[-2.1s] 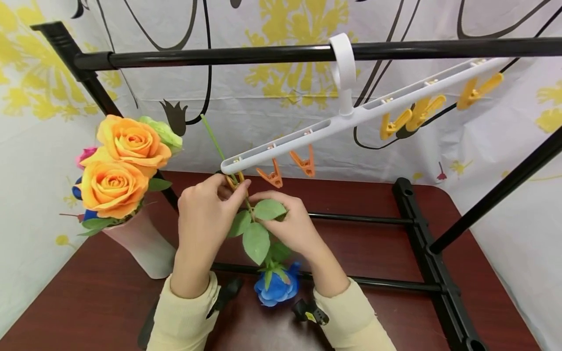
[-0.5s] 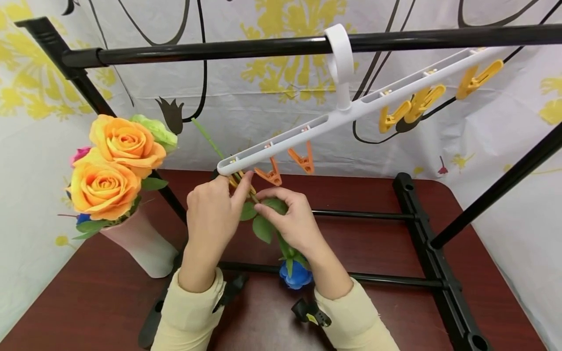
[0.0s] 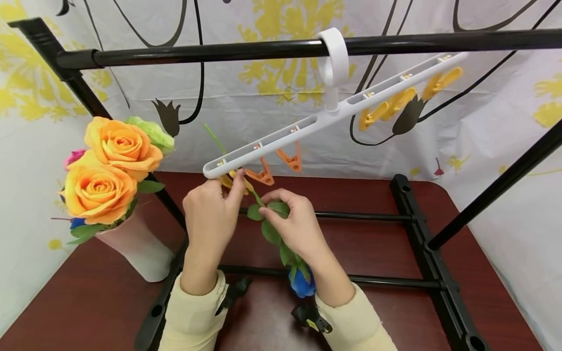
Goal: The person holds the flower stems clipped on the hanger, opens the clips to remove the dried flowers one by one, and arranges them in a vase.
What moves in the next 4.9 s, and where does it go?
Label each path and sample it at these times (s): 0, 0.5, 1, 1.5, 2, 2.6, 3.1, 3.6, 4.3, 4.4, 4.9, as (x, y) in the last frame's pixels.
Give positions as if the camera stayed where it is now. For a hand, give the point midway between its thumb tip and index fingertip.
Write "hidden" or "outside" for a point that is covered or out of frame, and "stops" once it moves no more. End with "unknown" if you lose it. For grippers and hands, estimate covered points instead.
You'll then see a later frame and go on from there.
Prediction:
blue rose with leafy stem: (292, 259) (317, 238) (316, 241) (297, 250) (296, 247) (295, 249) (300, 256) (299, 252) (272, 235) (265, 233) (226, 196)
white plastic clip hanger: (332, 115) (328, 113) (331, 120) (324, 124) stops
yellow hanger clip: (237, 182) (233, 188) (231, 189) (223, 214) stops
left hand: (240, 192) (247, 187) (243, 190) (263, 224) (271, 232) (274, 238) (273, 248) (261, 245) (212, 242) (203, 241) (149, 222)
right hand: (265, 206) (290, 216) (288, 228) (269, 236) (268, 224) (267, 219) (269, 231) (275, 227) unknown

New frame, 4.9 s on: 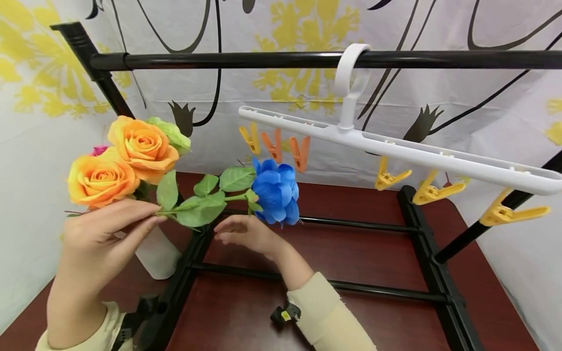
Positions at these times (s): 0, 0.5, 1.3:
blue rose with leafy stem: (239, 197) (233, 171) (194, 155)
left hand: (166, 218) (152, 190) (134, 189)
right hand: (224, 234) (181, 232) (163, 237)

